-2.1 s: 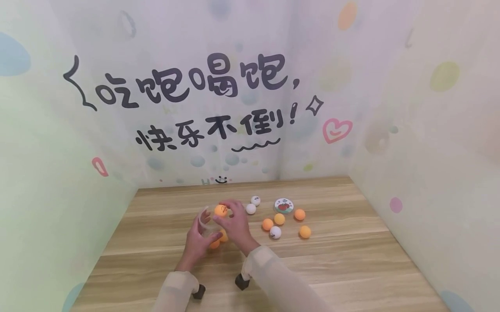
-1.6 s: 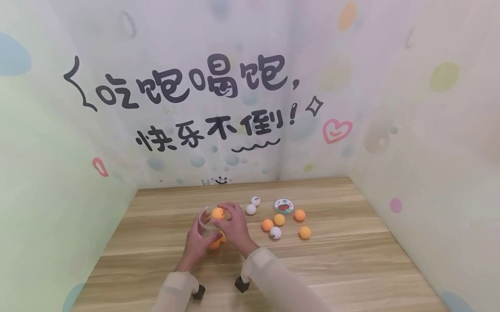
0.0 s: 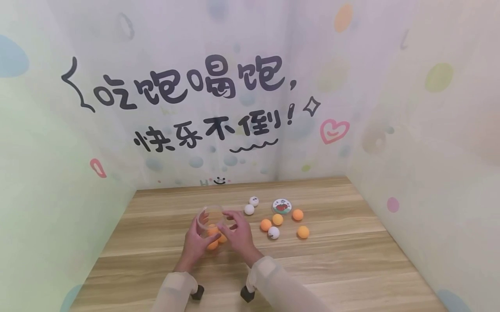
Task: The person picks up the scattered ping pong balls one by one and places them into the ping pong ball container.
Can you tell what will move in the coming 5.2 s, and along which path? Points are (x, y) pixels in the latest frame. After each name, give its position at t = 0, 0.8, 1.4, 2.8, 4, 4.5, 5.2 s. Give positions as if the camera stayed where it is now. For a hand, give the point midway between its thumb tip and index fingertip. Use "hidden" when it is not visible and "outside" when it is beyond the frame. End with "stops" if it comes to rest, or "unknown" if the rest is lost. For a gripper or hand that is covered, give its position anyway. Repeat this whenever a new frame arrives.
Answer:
clear plastic container: (212, 230) (213, 229) (214, 228) (216, 224) (217, 222) stops
orange ping pong ball: (212, 231) (212, 231) (212, 231) (216, 227) (217, 224) stops
left hand: (212, 220) (213, 220) (213, 219) (216, 216) (217, 213) stops
right hand: (220, 218) (230, 223) (241, 225) (262, 227) (267, 230) stops

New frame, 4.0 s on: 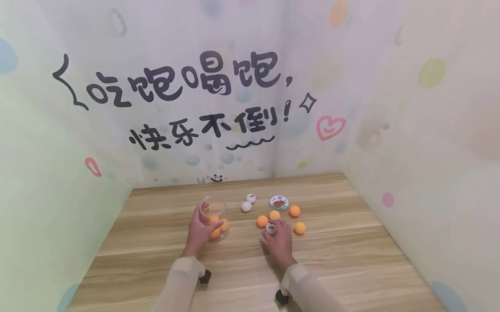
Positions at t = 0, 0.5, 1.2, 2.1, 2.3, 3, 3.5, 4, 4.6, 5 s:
white ping pong ball: (271, 228) (270, 228) (271, 229) (267, 228) (264, 227) (257, 224) (251, 216) (248, 215) (241, 210) (235, 207)
right hand: (264, 226) (265, 227) (266, 228) (263, 226) (260, 224) (254, 221) (247, 213) (244, 212) (239, 208) (232, 205)

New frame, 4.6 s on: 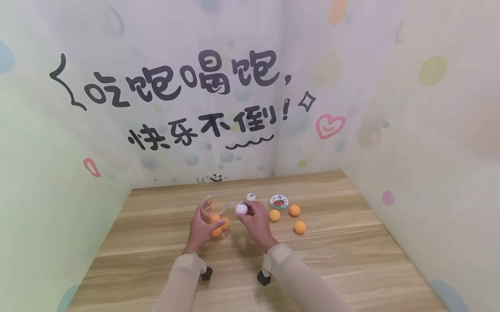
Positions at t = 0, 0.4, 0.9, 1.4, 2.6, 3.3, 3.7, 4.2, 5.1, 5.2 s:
white ping pong ball: (241, 210) (235, 207) (232, 206) (230, 203) (222, 205) (222, 226) stops
right hand: (239, 207) (232, 204) (230, 203) (228, 200) (220, 202) (222, 206) (228, 209) (231, 214) (237, 218) (238, 218)

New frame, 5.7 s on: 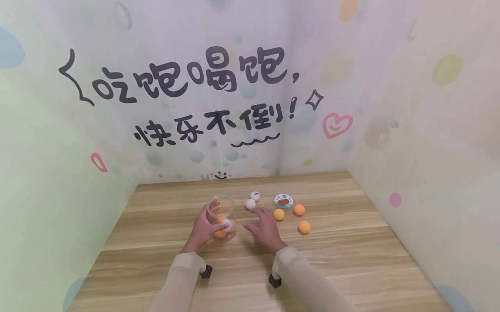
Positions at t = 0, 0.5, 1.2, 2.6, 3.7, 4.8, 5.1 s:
orange ping pong ball: hidden hidden hidden (260, 227) (255, 227) (250, 222) (248, 220)
right hand: (246, 217) (248, 218) (250, 219) (254, 228) (248, 225) (244, 220) (243, 218)

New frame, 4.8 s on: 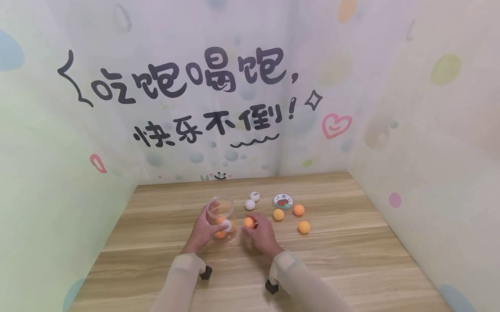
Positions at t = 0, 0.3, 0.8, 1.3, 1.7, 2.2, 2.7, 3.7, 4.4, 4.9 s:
orange ping pong ball: (249, 223) (247, 221) (243, 215) (241, 212) (238, 210) (238, 206) (234, 204) (227, 204) (217, 221) (217, 221)
right hand: (244, 220) (242, 218) (238, 213) (236, 210) (235, 208) (235, 204) (231, 202) (226, 203) (230, 208) (232, 209)

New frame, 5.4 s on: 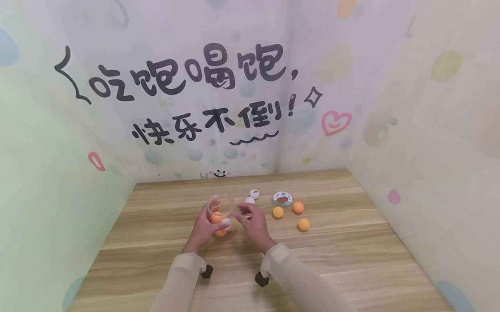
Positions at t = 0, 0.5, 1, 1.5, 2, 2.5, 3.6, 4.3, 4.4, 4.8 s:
right hand: (235, 208) (242, 212) (248, 213) (251, 213) (255, 212) (258, 210) (264, 212) (264, 216) stops

